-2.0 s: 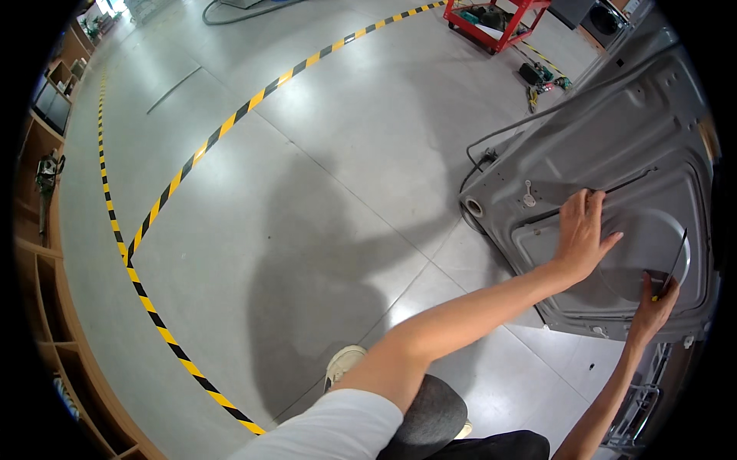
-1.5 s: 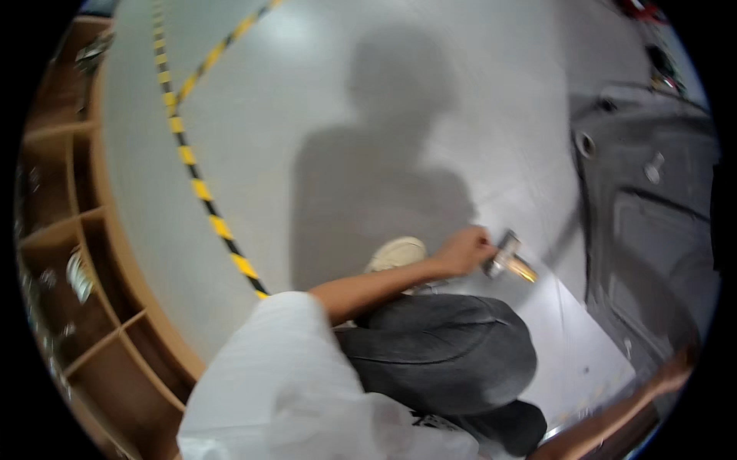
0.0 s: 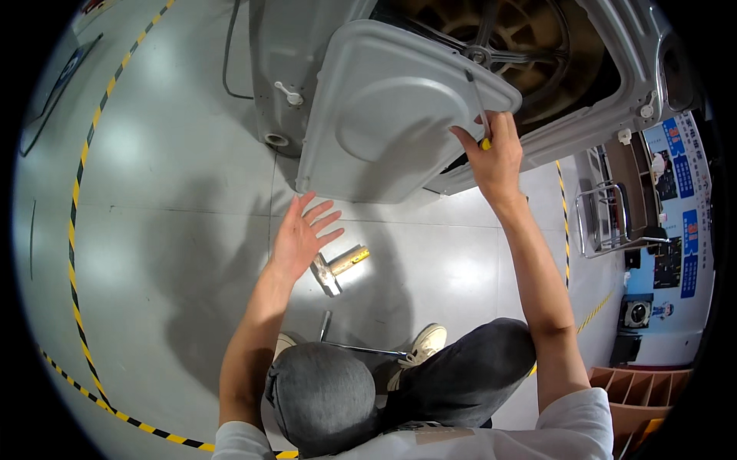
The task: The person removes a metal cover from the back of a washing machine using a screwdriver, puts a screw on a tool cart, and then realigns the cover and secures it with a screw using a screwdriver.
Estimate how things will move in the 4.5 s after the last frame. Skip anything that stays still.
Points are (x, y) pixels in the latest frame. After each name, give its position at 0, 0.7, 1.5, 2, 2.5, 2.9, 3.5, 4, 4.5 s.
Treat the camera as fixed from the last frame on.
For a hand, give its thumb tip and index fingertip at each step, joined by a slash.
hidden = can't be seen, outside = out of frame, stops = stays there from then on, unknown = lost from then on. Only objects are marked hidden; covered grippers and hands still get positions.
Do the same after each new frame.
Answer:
gray metal cover panel: (397, 117) (347, 102) (347, 102) hidden hidden hidden hidden hidden hidden
long yellow and black screwdriver: (483, 121) (460, 255) (474, 351) (108, 415) hidden hidden hidden hidden hidden
left hand: (293, 197)/(319, 196) (222, 355)/(232, 352) (76, 380)/(89, 387) unknown
right hand: (457, 129)/(481, 119) (477, 275)/(481, 261) (454, 395)/(478, 391) (86, 229)/(103, 294) unknown

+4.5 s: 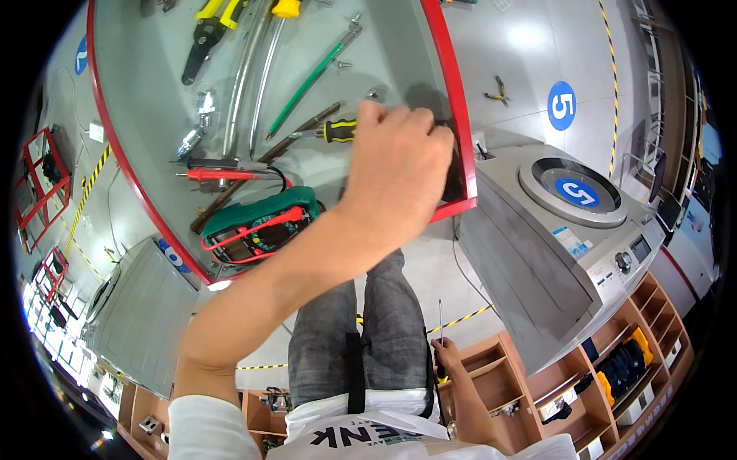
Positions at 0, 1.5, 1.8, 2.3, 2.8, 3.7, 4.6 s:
long yellow and black screwdriver: (441, 343) (453, 315) (444, 320) (450, 320) (441, 317) (455, 301) (463, 396)
stubby yellow and black screwdriver: (346, 131) (321, 167) (326, 168) (326, 168) (326, 168) (326, 168) hidden
left hand: (433, 155)/(434, 152) (258, 159)/(303, 163) (209, 48)/(240, 57) outside (150, 5)/outside unknown
right hand: (432, 341)/(434, 347) (443, 315)/(446, 319) (434, 317)/(436, 321) (441, 318)/(442, 321) (432, 318)/(433, 321) (446, 301)/(446, 305) (442, 413)/(446, 398)

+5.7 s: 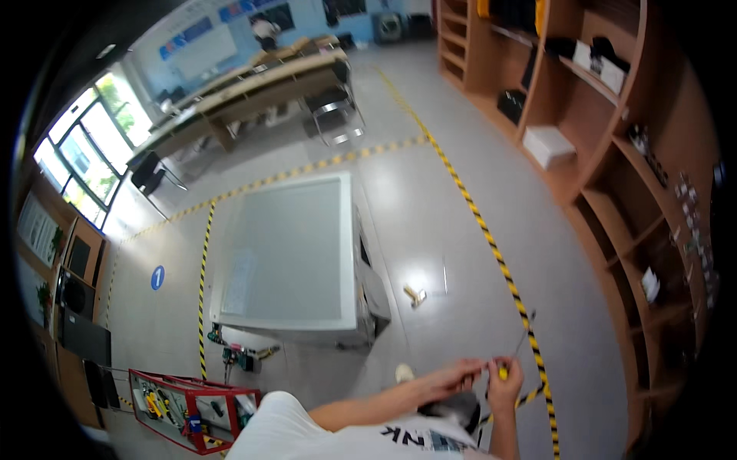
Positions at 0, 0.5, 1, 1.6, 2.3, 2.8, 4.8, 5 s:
long yellow and black screwdriver: (511, 359) (507, 273) (521, 224) (520, 227) (500, 246) (481, 220) (414, 262) (413, 261)
small silver screw: hidden (485, 272) (497, 189) (497, 187) (459, 218) (444, 204) (396, 259) (396, 258)
left hand: (481, 363)/(484, 368) (478, 285)/(481, 290) (480, 210)/(487, 217) (479, 204)/(485, 215) (450, 231)/(445, 240) (409, 215)/(430, 227) (403, 301)/(397, 297) (398, 307)/(394, 308)
right hand: (491, 364)/(495, 363) (485, 287)/(485, 284) (528, 226)/(528, 233) (527, 228)/(529, 232) (504, 245)/(514, 248) (487, 218)/(493, 230) (415, 263)/(417, 261) (413, 260)/(415, 257)

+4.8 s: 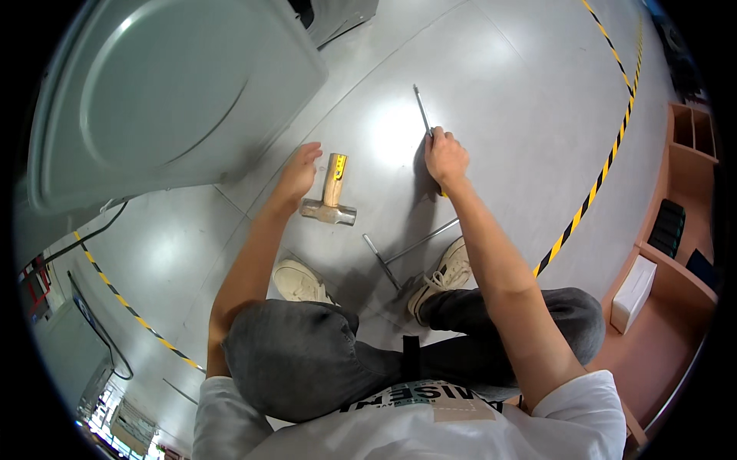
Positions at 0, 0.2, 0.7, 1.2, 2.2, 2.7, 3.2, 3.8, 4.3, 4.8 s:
gray metal cover panel: (167, 86) (167, 86) (137, 74) (157, 80) hidden hidden hidden hidden hidden hidden
long yellow and black screwdriver: (431, 138) (432, 135) (437, 152) stops
left hand: (311, 166)/(317, 144) (284, 169)/(284, 156) (178, 173)/(162, 174) (194, 161)/(192, 174) (122, 175)/(124, 164) (130, 168)/(133, 182) (122, 168)/(121, 168) (112, 166)/(112, 168) (107, 164)/(108, 163) (123, 143)/(129, 160)
right hand: (430, 137)/(437, 139) (433, 130)/(444, 131) (289, 41)/(313, 11) (302, 58)/(315, 22) (285, 23)/outside (290, 16)/outside (300, 10)/outside outside outside outside

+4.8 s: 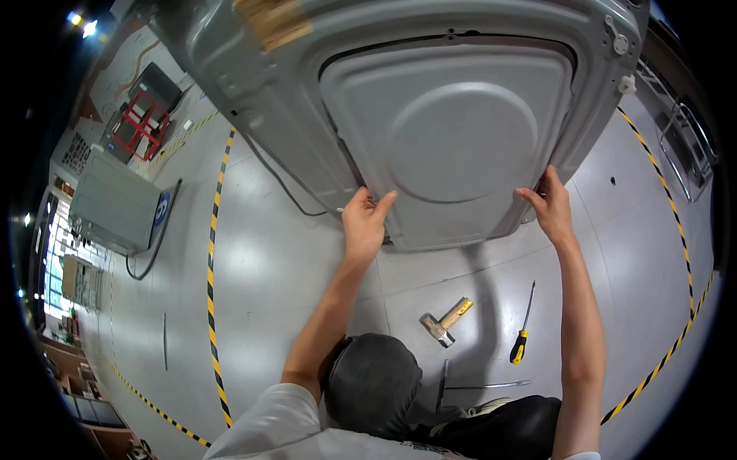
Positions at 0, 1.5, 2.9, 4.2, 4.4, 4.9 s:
gray metal cover panel: (461, 143) (446, 127) (453, 128) (457, 132) stops
left hand: (393, 193)/(384, 203) (382, 179)/(371, 193) (389, 180)/(358, 198) (385, 180)/(366, 194) (381, 180)/(363, 192) (379, 181)/(362, 191)
right hand: (521, 187)/(540, 185) (513, 179)/(540, 169) (520, 178)/(546, 171) (519, 181)/(548, 162) (519, 184)/(546, 165) (516, 185)/(544, 166)

